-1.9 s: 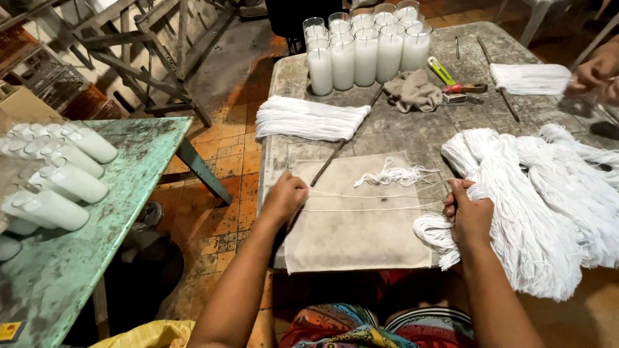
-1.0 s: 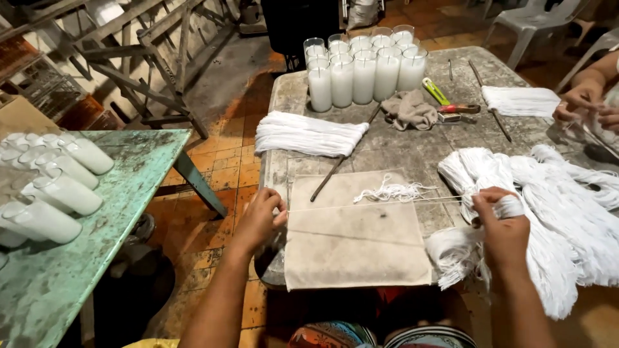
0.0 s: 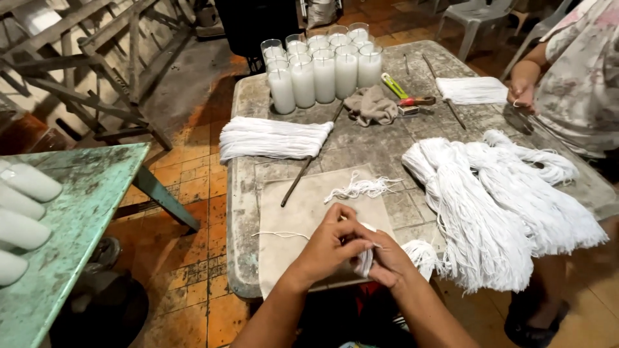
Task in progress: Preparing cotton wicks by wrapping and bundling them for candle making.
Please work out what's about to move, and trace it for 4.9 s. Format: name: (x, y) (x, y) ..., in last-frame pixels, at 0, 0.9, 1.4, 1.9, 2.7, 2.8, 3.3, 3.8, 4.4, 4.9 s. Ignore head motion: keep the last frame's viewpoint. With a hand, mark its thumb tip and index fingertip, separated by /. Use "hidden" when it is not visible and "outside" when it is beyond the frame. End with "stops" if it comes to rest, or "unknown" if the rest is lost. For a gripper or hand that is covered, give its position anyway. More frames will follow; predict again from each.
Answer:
small bundle of knotted white wicks: (411, 255) (419, 256) (412, 255) (440, 241) (431, 250) (434, 249) (449, 248) (431, 233) stops
small tangle of white cotton strings: (366, 187) (366, 187) (366, 187) (366, 187) (365, 190) (370, 187) (355, 187) stops
left hand: (369, 241)/(369, 233) (358, 225)/(355, 222) (361, 226)/(361, 224) (266, 189)/(261, 171) (344, 191)/(345, 187) (354, 193)/(355, 184) (346, 174)/(348, 176) (337, 171)/(341, 174) (342, 171)/(347, 176) (355, 179)/(353, 173)
right hand: (353, 223)/(349, 233) (363, 223)/(364, 222) (358, 257)/(350, 223) (383, 213)/(375, 199) (372, 213)/(380, 188) (374, 211)/(386, 185) (370, 188)/(373, 166) (361, 177)/(360, 166) (350, 176)/(351, 170) (354, 172)/(356, 165)

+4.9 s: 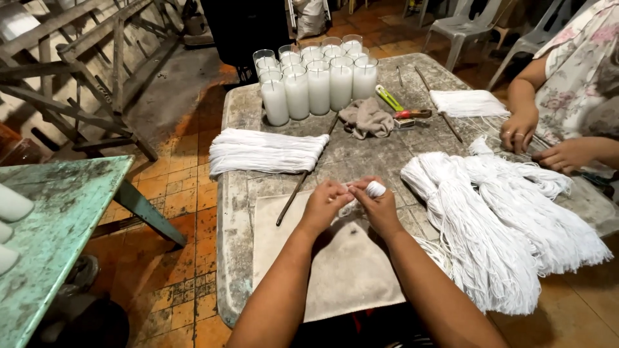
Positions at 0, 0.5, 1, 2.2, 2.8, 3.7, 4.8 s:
small bundle of knotted white wicks: (428, 249) (430, 252) (428, 237) (400, 256) (399, 257) (405, 258) (371, 247)
single white cotton wick strand: hidden (301, 196) hidden (337, 261) (340, 261) (317, 233) (278, 249)
left hand: (350, 196)/(348, 189) (250, 156)/(258, 153) (75, 168)/(104, 169) (252, 245)/(250, 240) (260, 264)/(258, 262) (247, 238)/(243, 236) (363, 217)/(360, 213)
right hand: (349, 189)/(351, 182) (356, 181)/(353, 175) (397, 168)/(393, 165) (423, 202)/(418, 199) (418, 206)/(413, 206) (397, 214)/(400, 214) (359, 211)/(350, 217)

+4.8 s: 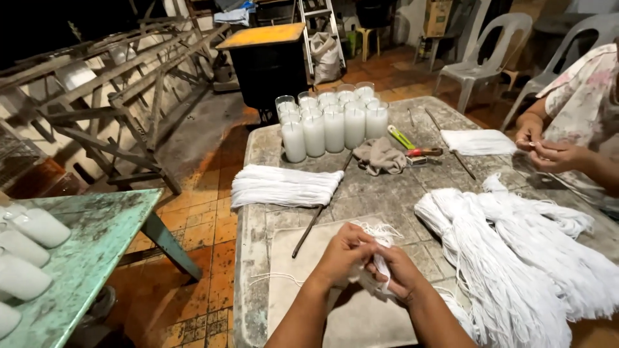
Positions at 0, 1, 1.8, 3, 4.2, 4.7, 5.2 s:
small bundle of knotted white wicks: (385, 280) (430, 291) (389, 277) (437, 268) (427, 269) (431, 268) (425, 270)
small tangle of white cotton strings: (378, 232) (378, 232) (378, 232) (357, 229) (367, 231) (369, 226) (370, 231)
single white cotton wick strand: (293, 278) (307, 271) (307, 270) hidden hidden hidden hidden
single white cotton wick strand: hidden hidden hidden hidden (256, 218) (312, 275) (338, 256)
left hand: (375, 248)/(373, 245) (369, 237)/(367, 235) (375, 240)/(375, 236) (339, 232)/(336, 230) (133, 216)/(154, 205) (229, 214)/(243, 216) (331, 203)/(329, 203)
right hand: (372, 244)/(364, 249) (371, 238)/(372, 235) (390, 232)/(385, 234) (362, 220)/(361, 207) (374, 221)/(373, 208) (379, 212)/(382, 209) (358, 237)/(354, 232)

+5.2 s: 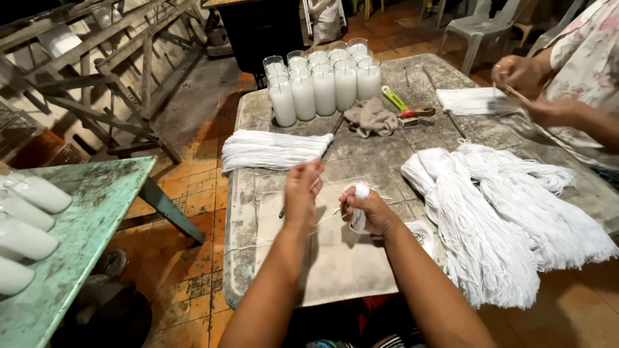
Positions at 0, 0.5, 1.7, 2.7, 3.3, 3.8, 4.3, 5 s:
small bundle of knotted white wicks: (411, 230) (404, 230) (404, 239) (395, 241) (401, 244) (413, 255) (401, 247) (399, 248)
single white cotton wick strand: (324, 218) (303, 233) (334, 253) (326, 252) (332, 254) (329, 236) (281, 259) (280, 257)
left hand: (314, 166)/(313, 165) (220, 227)/(216, 221) (285, 180)/(284, 178) (263, 264)/(261, 262) (267, 271)/(261, 272) (252, 249)/(246, 242) (349, 254)/(350, 249) (339, 239)/(338, 237)
right hand: (346, 200)/(343, 195) (385, 190)/(383, 191) (437, 207)/(438, 207) (399, 211)/(401, 211) (422, 208)/(418, 209) (409, 222)/(417, 217) (349, 250)/(352, 253) (351, 245)/(351, 248)

